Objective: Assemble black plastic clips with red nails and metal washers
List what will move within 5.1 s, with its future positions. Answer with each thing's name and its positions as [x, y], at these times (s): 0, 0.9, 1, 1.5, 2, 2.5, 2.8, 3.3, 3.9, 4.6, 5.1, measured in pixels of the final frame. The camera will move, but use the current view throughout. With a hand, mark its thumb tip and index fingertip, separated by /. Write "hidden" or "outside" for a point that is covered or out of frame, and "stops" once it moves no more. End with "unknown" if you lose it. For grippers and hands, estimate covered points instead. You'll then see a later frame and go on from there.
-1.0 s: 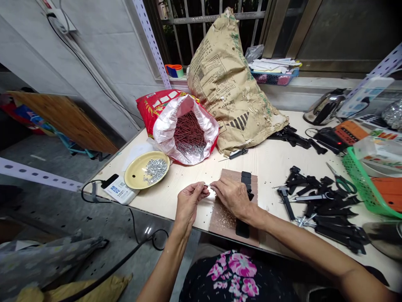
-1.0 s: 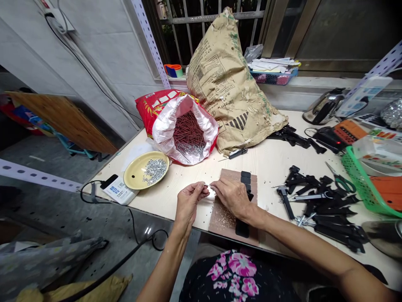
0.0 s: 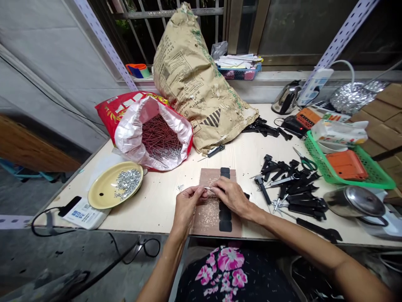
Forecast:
black plastic clip with nail: [212, 190] [230, 197] [230, 201] [252, 189] hidden hidden hidden hidden hidden hidden hidden
black plastic clip with nail: [215, 151] [215, 151] [215, 151] [215, 151] [215, 149] [213, 149] [208, 170] [186, 187] [188, 188] [193, 187] [192, 188]
left hand: [203, 187]/[205, 188] [211, 197]/[211, 183] [212, 197]/[211, 183] [210, 197]/[210, 183] [184, 195]/[183, 185] [177, 193]/[179, 189] [175, 194]/[178, 193] [170, 188]/[172, 191] [176, 187]/[179, 187] [180, 186]/[180, 185] [181, 186]/[180, 185]
right hand: [213, 188]/[212, 190] [232, 189]/[231, 192] [232, 188]/[231, 192] [248, 192]/[250, 193] [205, 158]/[206, 160] [210, 155]/[204, 152] [206, 175]/[199, 171] [185, 190]/[179, 187] [187, 190]/[184, 190] [190, 188]/[190, 188] [189, 190]/[187, 189]

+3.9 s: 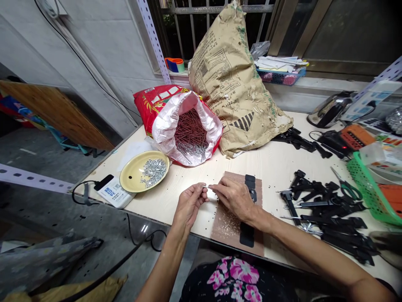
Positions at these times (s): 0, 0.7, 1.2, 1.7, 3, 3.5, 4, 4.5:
black plastic clip with nail: [214, 188] [218, 188] [217, 189] [222, 190] [254, 221] [256, 202] [260, 205] hidden
left hand: [205, 185]/[205, 185] [208, 185]/[207, 183] [209, 185]/[207, 183] [212, 186]/[210, 185] [234, 202]/[236, 187] [235, 202]/[237, 187] [233, 203]/[235, 188] [228, 203]/[231, 188]
right hand: [215, 190]/[210, 189] [217, 189]/[216, 188] [217, 191]/[214, 189] [220, 189]/[217, 191] [260, 201]/[257, 203] [260, 198]/[256, 201] [267, 203]/[266, 208] [234, 171]/[234, 173]

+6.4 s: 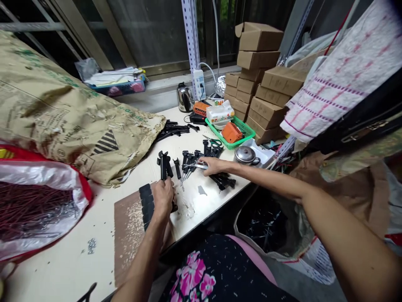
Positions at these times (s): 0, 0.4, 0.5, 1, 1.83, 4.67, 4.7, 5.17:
bunch of assembled black clips: [165, 168] [192, 160] [223, 168] hidden hidden hidden hidden hidden
bunch of assembled black clips: [219, 175] [227, 162] [252, 170] hidden hidden hidden hidden hidden
left hand: [171, 177]/[172, 183] [201, 177]/[201, 187] [229, 187]/[229, 197] [243, 190]/[241, 180] [192, 168]/[185, 160] [245, 213]/[238, 208] [244, 214]/[237, 210] [244, 227]/[245, 231]
right hand: [206, 174]/[198, 165] [221, 157]/[215, 149] [245, 163]/[236, 152] [270, 188]/[266, 179] [197, 149]/[204, 144] [270, 198]/[272, 198] [266, 198]/[268, 198] [249, 214]/[248, 210]

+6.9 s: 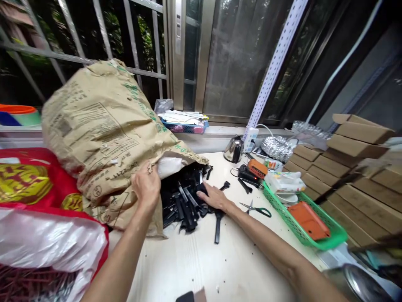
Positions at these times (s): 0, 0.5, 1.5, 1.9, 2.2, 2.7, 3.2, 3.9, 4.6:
brown paper sack: [113, 143] [112, 142] [110, 143] [115, 136] [119, 149] [127, 163] stops
pile of black plastic clips: [188, 200] [194, 213] [190, 220] [193, 220] [205, 237] stops
left hand: [156, 165]/[153, 162] [155, 165]/[151, 164] [157, 168]/[155, 166] [165, 173]/[161, 171] [197, 211]/[186, 191] outside unknown
right hand: [198, 194]/[201, 184] [234, 182]/[234, 182] [186, 179]/[190, 178] [174, 193]/[182, 177] [193, 208]/[193, 194] [215, 270]/[214, 274] unknown

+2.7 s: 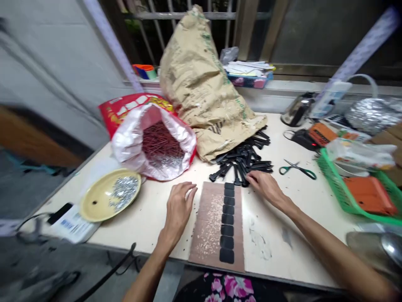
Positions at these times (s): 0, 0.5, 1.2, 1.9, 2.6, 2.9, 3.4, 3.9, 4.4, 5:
yellow dish of washers: [111, 195] [87, 210] [111, 212] [125, 206] [107, 209] [91, 200] [94, 186] [90, 189] stops
handful of metal washers: hidden hidden [124, 214] [131, 215] [160, 216] [166, 208] stops
left hand: [196, 190]/[198, 186] [100, 234]/[107, 231] [120, 225]/[89, 224] [129, 227]/[96, 223] [115, 225]/[83, 217] [107, 209]/[70, 207] [105, 185]/[94, 180] [188, 212]/[188, 198] [202, 196]/[200, 182] [199, 186]/[198, 180]
right hand: [246, 176]/[245, 179] [117, 192]/[121, 194] [120, 225]/[128, 215] [136, 222]/[147, 218] [165, 209]/[162, 206] [184, 197]/[179, 192] [180, 194]/[178, 182] [243, 188]/[237, 185] [233, 174]/[235, 172] [225, 173]/[219, 171]

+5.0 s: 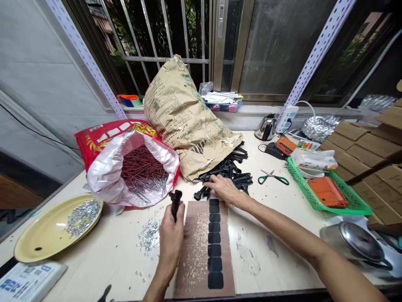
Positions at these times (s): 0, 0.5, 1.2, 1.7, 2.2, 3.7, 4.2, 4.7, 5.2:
bunch of black plastic clips: [175, 202] [190, 196] [179, 206] [170, 218] [172, 217] [108, 255] [104, 246] [117, 237] [99, 243]
left hand: [184, 207]/[184, 201] [197, 198]/[197, 193] [195, 203]/[197, 204] [183, 215]/[182, 217] [187, 216]/[186, 213] [131, 250]/[128, 241] [125, 244]/[128, 236] [137, 235]/[133, 225] [126, 238]/[120, 231]
right hand: [210, 190]/[204, 189] [195, 204]/[196, 200] [223, 199]/[220, 196] [219, 190]/[218, 188] [228, 185]/[230, 183] [161, 193]/[159, 194] [158, 201]/[157, 203] [127, 198]/[130, 195] [154, 194]/[156, 193]

